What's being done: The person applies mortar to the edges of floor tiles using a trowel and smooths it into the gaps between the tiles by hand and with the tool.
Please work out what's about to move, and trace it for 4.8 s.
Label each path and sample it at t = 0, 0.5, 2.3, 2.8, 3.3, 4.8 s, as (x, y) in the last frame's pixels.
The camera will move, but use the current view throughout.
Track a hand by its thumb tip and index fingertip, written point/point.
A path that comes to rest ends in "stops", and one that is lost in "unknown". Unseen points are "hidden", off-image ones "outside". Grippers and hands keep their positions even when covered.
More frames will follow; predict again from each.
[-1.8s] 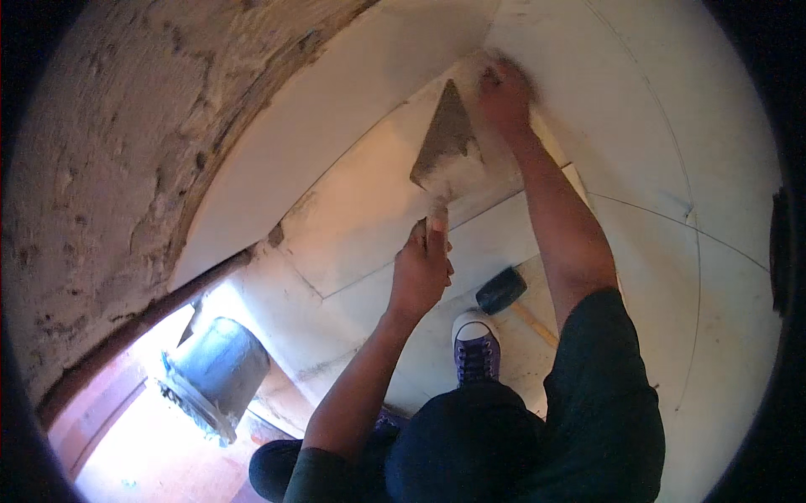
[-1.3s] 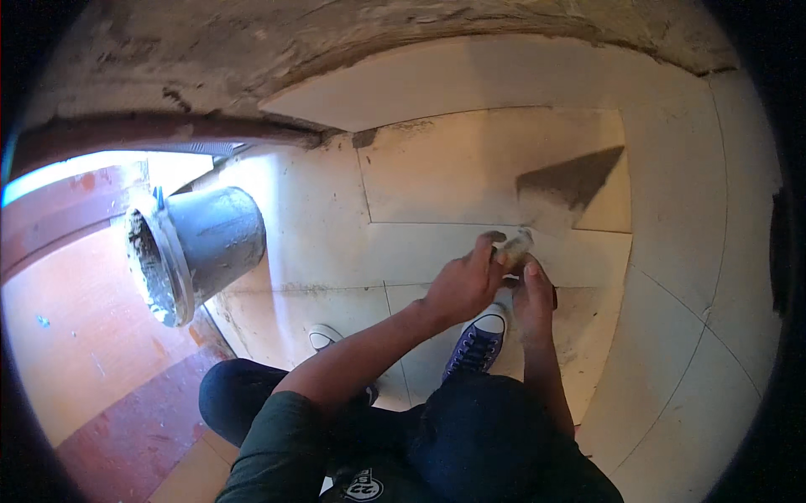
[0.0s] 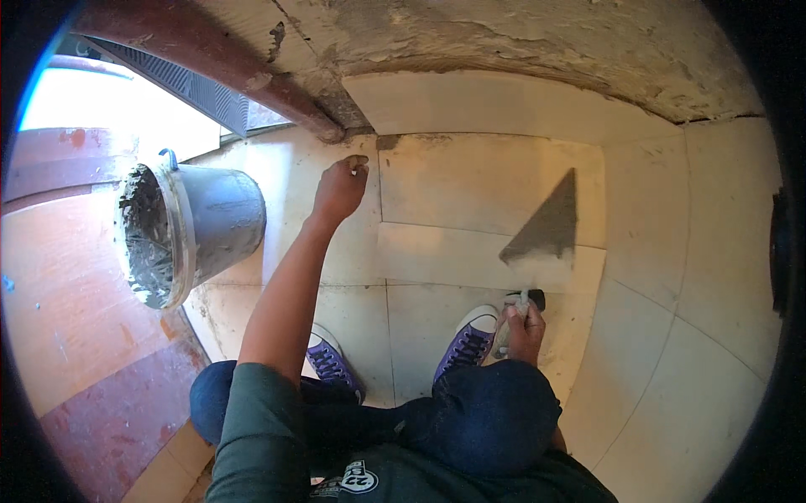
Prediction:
pointed steel trowel with wooden handle: (539, 258) (537, 264) (528, 272) (534, 266) (524, 271) (114, 227)
left hand: (364, 167)/(363, 161) (371, 153)/(368, 159) (337, 128)/(335, 116) unknown
right hand: (513, 306)/(508, 305) (511, 309)/(507, 307) (509, 311)/(502, 308) (518, 310)/(510, 307) (507, 316)/(505, 314) (127, 218)/(126, 211)

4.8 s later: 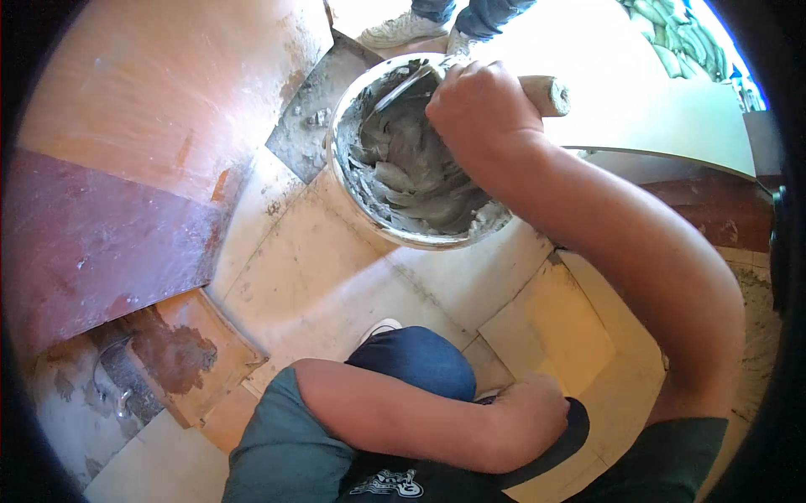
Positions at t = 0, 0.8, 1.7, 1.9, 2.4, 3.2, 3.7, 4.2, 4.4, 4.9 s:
pointed steel trowel with wooden handle: (422, 80) (459, 79) (456, 79) (421, 68) (393, 158) (495, 157) (493, 160) stops
left hand: (530, 427)/(521, 421) (538, 419)/(541, 407) (549, 406)/(553, 389) (548, 403)/(550, 386) (545, 398)/(550, 380) (546, 418)/(558, 383) (526, 406)/(537, 381) (531, 354)/(521, 343) (519, 337)/(510, 331) (513, 330)/(504, 329)
right hand: (469, 114)/(469, 106) (535, 149)/(529, 132) (521, 126)/(520, 112) (464, 97)/(462, 78) (454, 183)/(458, 188) (498, 150)/(498, 135) (418, 144)/(402, 126) (612, 304)/(626, 265) (611, 367)/(615, 345) (508, 424)/(516, 420)

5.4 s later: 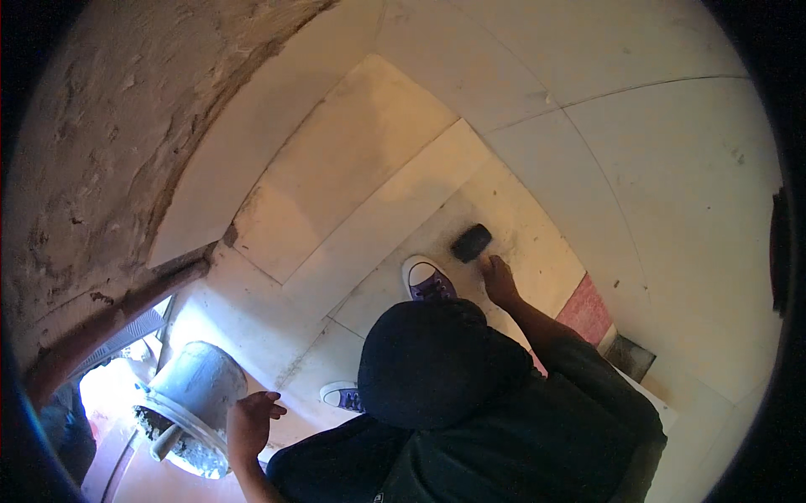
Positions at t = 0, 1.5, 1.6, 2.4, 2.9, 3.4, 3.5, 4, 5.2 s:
black rubber mallet with wooden handle: (476, 248) hidden hidden hidden hidden (492, 259) stops
left hand: (269, 402)/(274, 402) (284, 400)/(282, 394) (284, 390)/(282, 390) (205, 390)/(195, 350) outside/(288, 476) (309, 432)/(313, 422) (307, 428)/(312, 417) (298, 406)/(305, 397) (308, 418)/(305, 416)
right hand: (484, 266)/(485, 261) (389, 254)/(387, 244) (386, 248)/(382, 239) (208, 431)/(176, 381) (284, 355)/(283, 326) (299, 421)/(285, 392) (299, 418)/(282, 388) (309, 426)/(293, 397) (306, 435)/(291, 401)

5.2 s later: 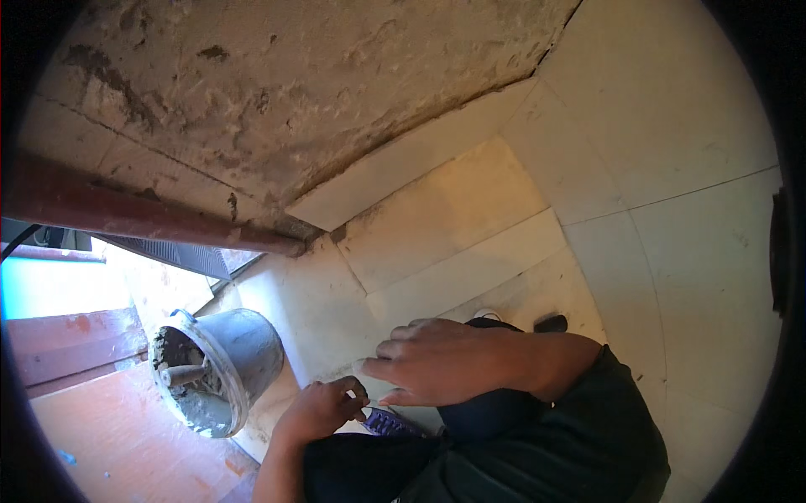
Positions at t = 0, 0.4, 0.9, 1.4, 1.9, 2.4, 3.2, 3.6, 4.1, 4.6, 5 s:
pointed steel trowel with wooden handle: (199, 373) (199, 373) (199, 373) (199, 373) (199, 373) (199, 373) (185, 373) (202, 359) (223, 334) (253, 335) (322, 264)
left hand: (363, 406)/(359, 404) (366, 400)/(363, 409) (370, 387)/(360, 413) (368, 388)/(359, 394) (367, 384)/(359, 385) (390, 413)/(387, 400) (253, 472)/(217, 461) (257, 467)/(223, 451) (279, 459)/(245, 442) (289, 461)/(255, 446) (286, 469)/(250, 455)
right hand: (387, 403)/(381, 370) (390, 402)/(379, 368) (394, 403)/(379, 368) (389, 405)/(375, 369) (394, 402)/(376, 367) (211, 396)/(186, 373) (168, 366)/(169, 351) (190, 353)/(197, 330) (212, 344)/(219, 323) (280, 331)/(273, 318) (359, 282)/(350, 264)

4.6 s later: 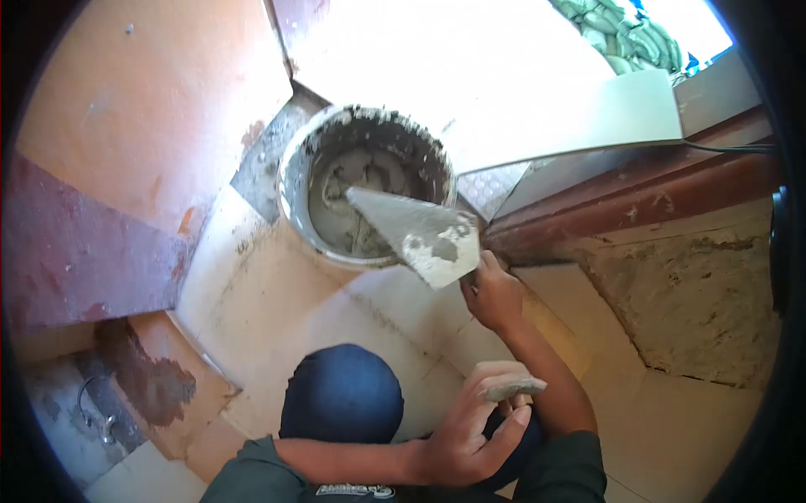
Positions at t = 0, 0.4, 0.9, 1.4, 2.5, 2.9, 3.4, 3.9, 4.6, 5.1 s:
pointed steel trowel with wooden handle: (435, 243) (522, 293) (440, 213) (544, 277) (373, 203) (375, 199) (384, 188) (416, 173) (468, 145) (467, 194)
left hand: (518, 409)/(531, 378) (521, 415)/(537, 385) (536, 426)/(552, 399) (534, 424)/(548, 392) (492, 381)/(498, 347) (480, 396)/(505, 379) (490, 400)/(514, 391) (521, 403)/(535, 385) (524, 431)/(544, 420) (546, 448)/(564, 419)
right hand: (467, 279)/(477, 269) (534, 335)/(541, 322) (462, 272)/(471, 252) (557, 326)/(561, 307) (387, 173)/(375, 163) (407, 165)/(391, 159) (427, 160)/(401, 146) (459, 139)/(438, 123) (511, 159)/(507, 143) (510, 214)/(509, 203)

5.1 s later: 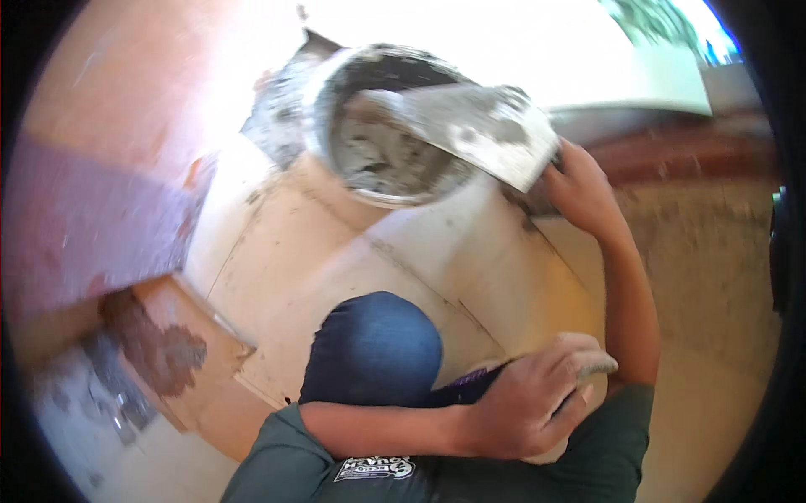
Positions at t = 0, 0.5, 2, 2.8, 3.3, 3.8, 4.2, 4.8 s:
pointed steel trowel with wooden handle: (497, 136) (586, 251) (554, 282) (556, 278) (554, 283) (553, 283) (563, 291) (565, 287)
left hand: (589, 394)/(607, 362) (567, 399)/(577, 371) (516, 337)/(511, 323) unknown
right hand: (541, 157)/(538, 147) (586, 282)/(589, 264) (552, 303)/(555, 306) (553, 293)/(556, 297) (554, 304)/(558, 306) (553, 304)/(558, 305) (562, 308)/(565, 312) (564, 300)/(568, 305)

